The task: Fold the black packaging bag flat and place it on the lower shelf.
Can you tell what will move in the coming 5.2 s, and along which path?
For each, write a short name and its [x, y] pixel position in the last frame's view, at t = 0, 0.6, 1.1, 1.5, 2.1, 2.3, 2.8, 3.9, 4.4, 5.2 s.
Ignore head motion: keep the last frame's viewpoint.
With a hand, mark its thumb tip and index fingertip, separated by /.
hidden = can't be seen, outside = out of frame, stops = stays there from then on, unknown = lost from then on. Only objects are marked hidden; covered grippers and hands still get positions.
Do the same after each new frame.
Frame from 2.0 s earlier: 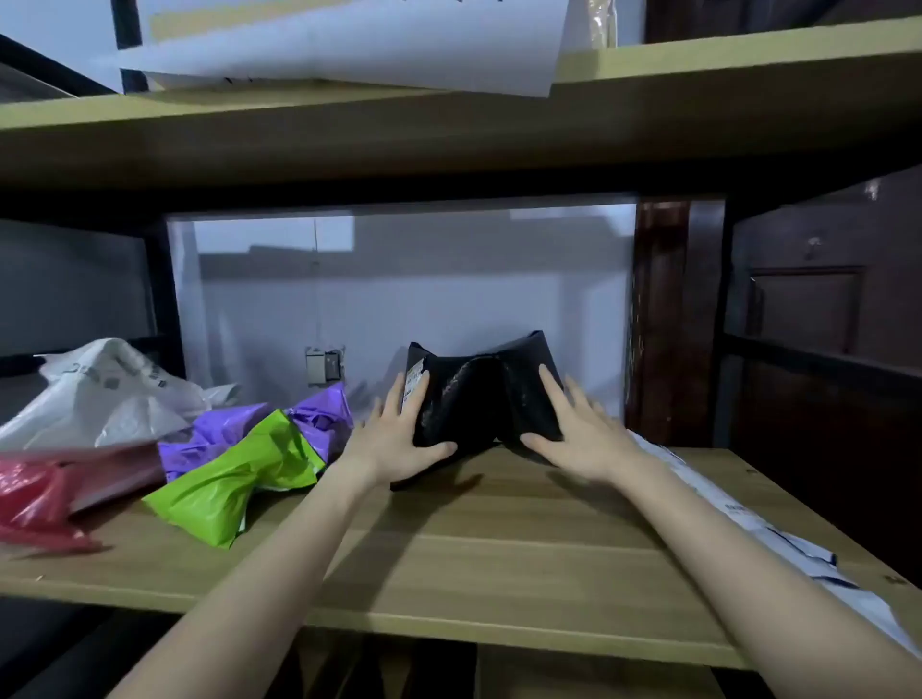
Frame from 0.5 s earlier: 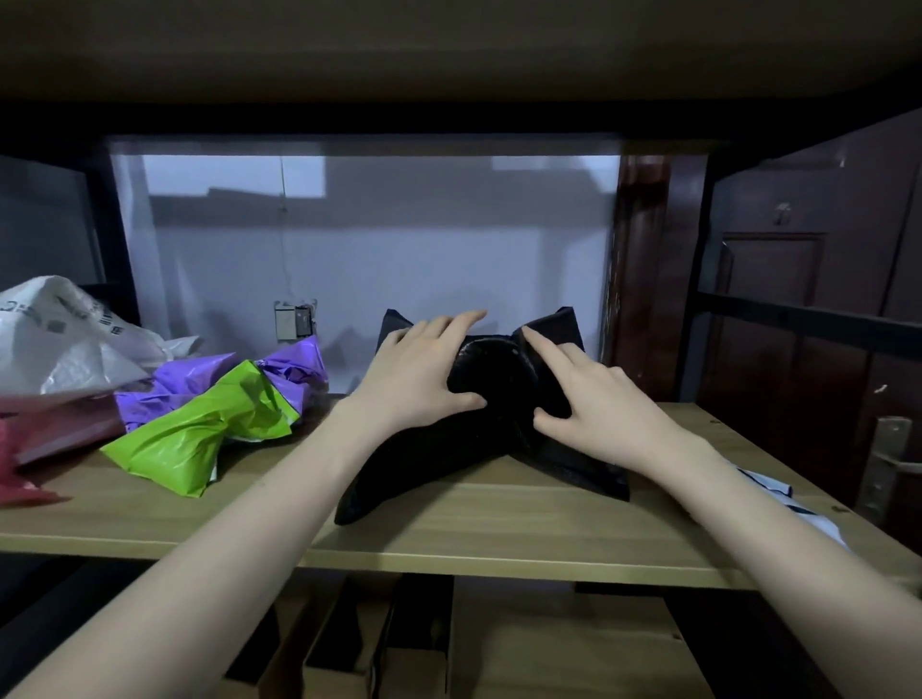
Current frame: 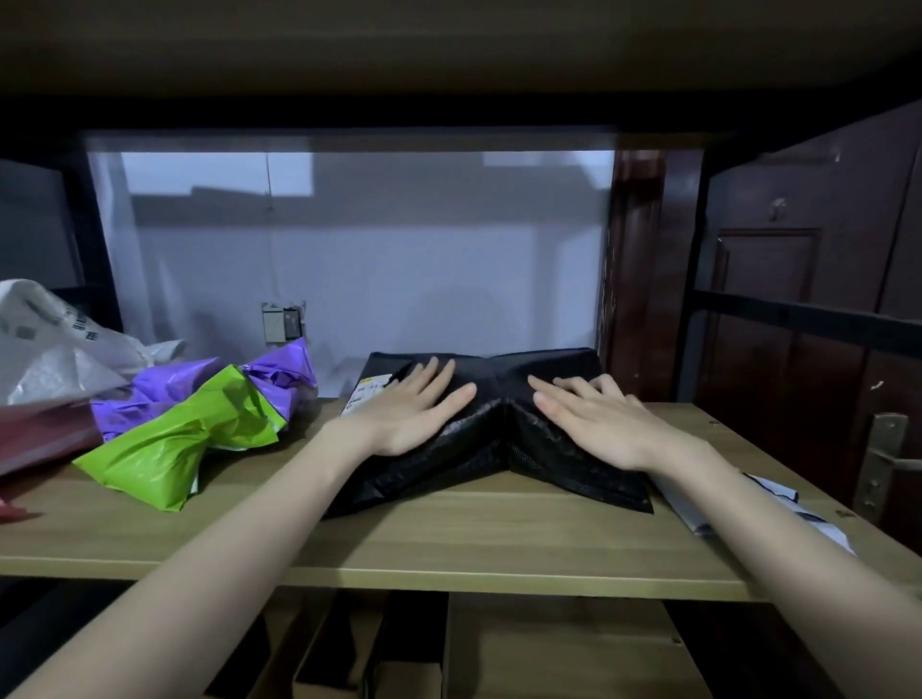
black bubble mailer: [493, 418] [489, 454] [492, 454] [486, 456] [480, 459] [467, 475] [473, 494] [754, 325] outside outside
left hand: [469, 391]/[452, 360] [489, 455]/[483, 427] [501, 464]/[485, 430] [465, 416]/[461, 375] [385, 443]/[391, 451] [358, 469]/[403, 448] [379, 574]/[411, 515] [477, 310]/[411, 285] [560, 642]/[500, 568] outside
right hand: [536, 396]/[527, 372] [511, 456]/[508, 430] [512, 456]/[508, 430] [512, 452]/[511, 425] [450, 515]/[456, 451] [439, 537]/[449, 454] [448, 584]/[445, 470] [918, 352]/[887, 333] [859, 522]/[859, 487] outside

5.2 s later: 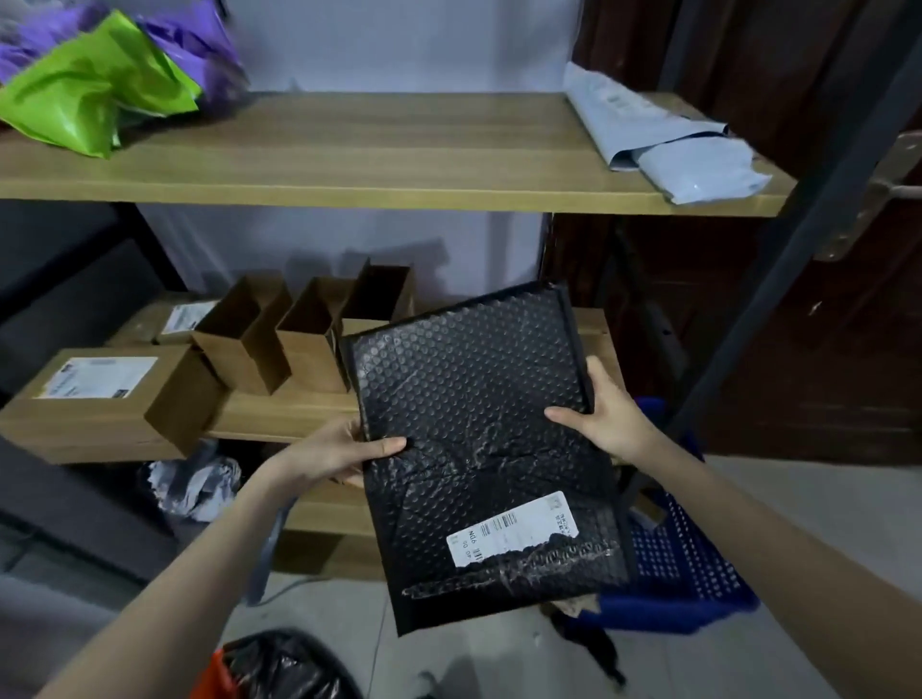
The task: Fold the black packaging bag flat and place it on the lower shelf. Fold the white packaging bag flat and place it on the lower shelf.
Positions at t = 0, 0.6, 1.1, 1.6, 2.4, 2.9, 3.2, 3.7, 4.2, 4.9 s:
black bubble mailer: [486, 455] [527, 371] [514, 348] [513, 336] [428, 258] stops
left hand: [418, 443]/[412, 435] [472, 385]/[462, 354] [500, 396]/[484, 370] [510, 394]/[496, 361] [503, 381]/[495, 336] [476, 350]/[481, 279] [448, 303]/[461, 217] [273, 143]/[272, 71] [93, 26]/outside outside
right hand: [542, 405]/[555, 364] [574, 407]/[597, 359] [564, 395]/[569, 368] [529, 395]/[538, 367] [523, 374]/[536, 332] [515, 335]/[512, 268] [493, 285]/[479, 219] [413, 118]/[393, 56] [214, 2]/outside outside

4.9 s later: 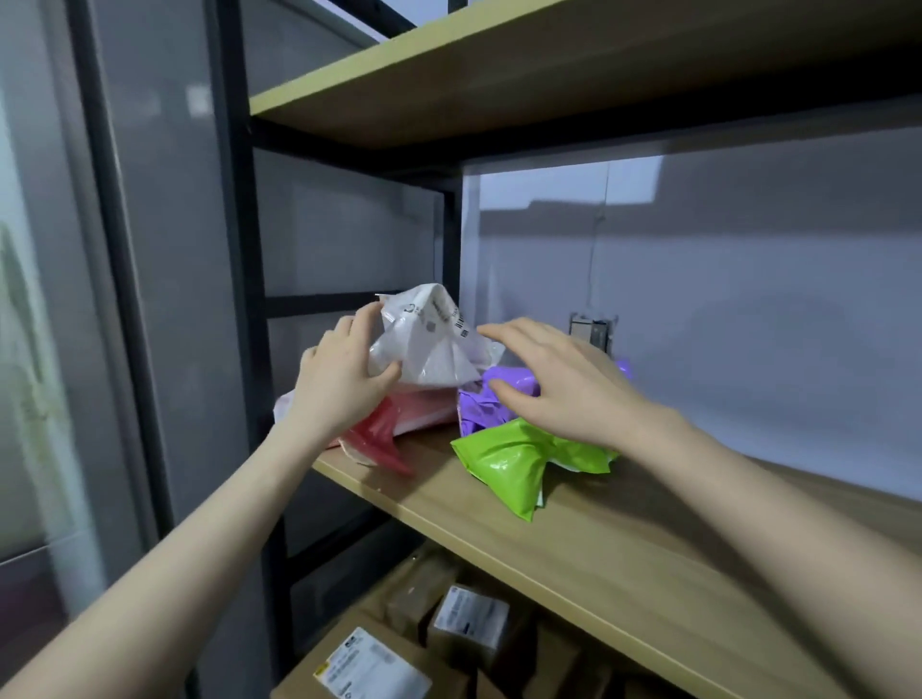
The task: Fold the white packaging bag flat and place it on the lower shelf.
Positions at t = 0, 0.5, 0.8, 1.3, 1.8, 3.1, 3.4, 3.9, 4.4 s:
white bubble mailer: [428, 339] [490, 282] [591, 328] [742, 353] [866, 414] [899, 638] [890, 638] stops
left hand: [395, 361]/[383, 308] [466, 302]/[455, 280] [605, 308]/[595, 290] [601, 332]/[562, 300] [733, 345]/[740, 374] [890, 590]/[873, 535] [889, 599]/[874, 542] [893, 608]/[872, 555] [845, 537]/[785, 489]
right hand: [493, 375]/[476, 319] [510, 376]/[514, 303] [584, 364]/[611, 296] [825, 321]/[825, 344] outside outside/[906, 549] outside/[894, 557] [919, 632]/[884, 569] [918, 634]/[891, 569]

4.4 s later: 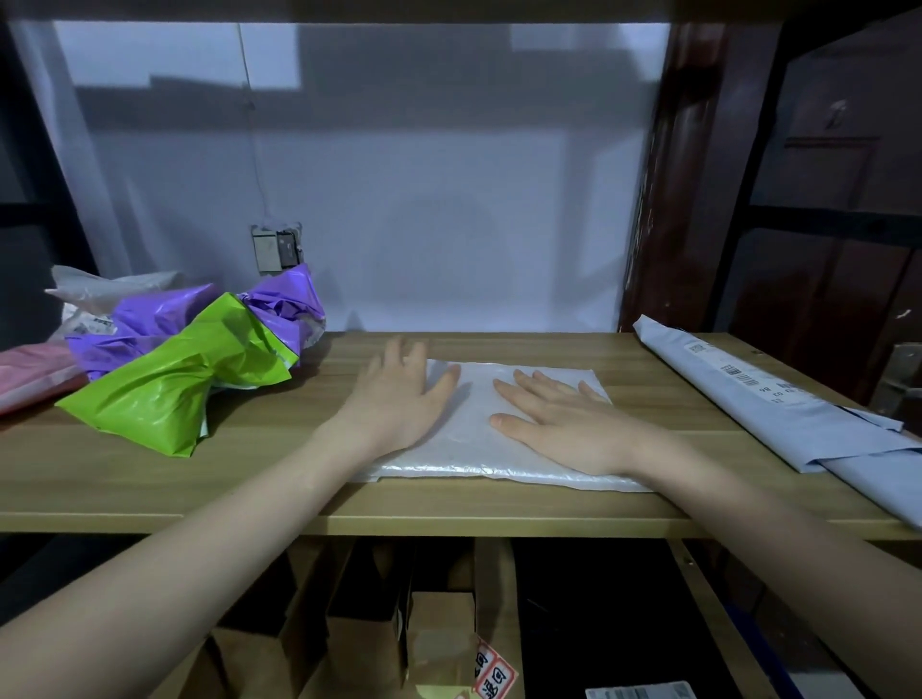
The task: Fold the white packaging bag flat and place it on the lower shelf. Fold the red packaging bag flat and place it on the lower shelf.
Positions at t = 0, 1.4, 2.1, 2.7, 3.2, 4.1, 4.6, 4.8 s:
white bubble mailer: [487, 425] outside [599, 631] [605, 634] stops
left hand: [460, 366]/[433, 345] outside/[561, 676] [584, 667]/[556, 621] [605, 617]/[588, 574] [592, 646]/[571, 593] outside outside outside
right hand: [495, 414]/[491, 379] [748, 630]/[755, 618] [646, 668]/[637, 607] [610, 632]/[607, 582] [599, 634]/[594, 575] outside outside outside

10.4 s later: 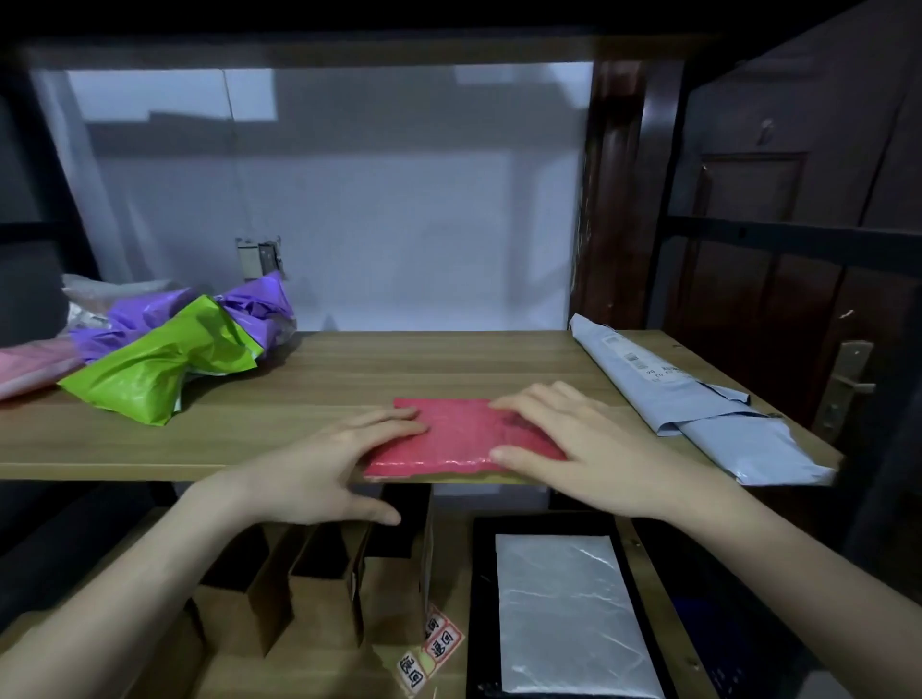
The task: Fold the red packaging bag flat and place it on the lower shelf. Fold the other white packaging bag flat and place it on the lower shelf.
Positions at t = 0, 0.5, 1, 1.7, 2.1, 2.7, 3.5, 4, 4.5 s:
red packaging bag: [461, 437] [523, 454] [581, 695] [562, 595] [561, 608] [554, 582] [554, 582] [554, 582] hidden
left hand: [413, 519]/[439, 418] [445, 335]/[459, 384] [478, 547]/[517, 618] [547, 619]/[542, 567] [551, 629]/[534, 589] [543, 617]/[534, 543] [383, 454]/[376, 391] [174, 336]/[177, 296] [74, 299]/[74, 267]
right hand: [492, 450]/[482, 401] [552, 440]/[532, 421] [604, 650]/[574, 644] [583, 620]/[581, 568] [582, 627]/[577, 588] [589, 602]/[579, 547] [486, 399]/[465, 360] [257, 308]/[244, 272] [155, 280]/[149, 248]

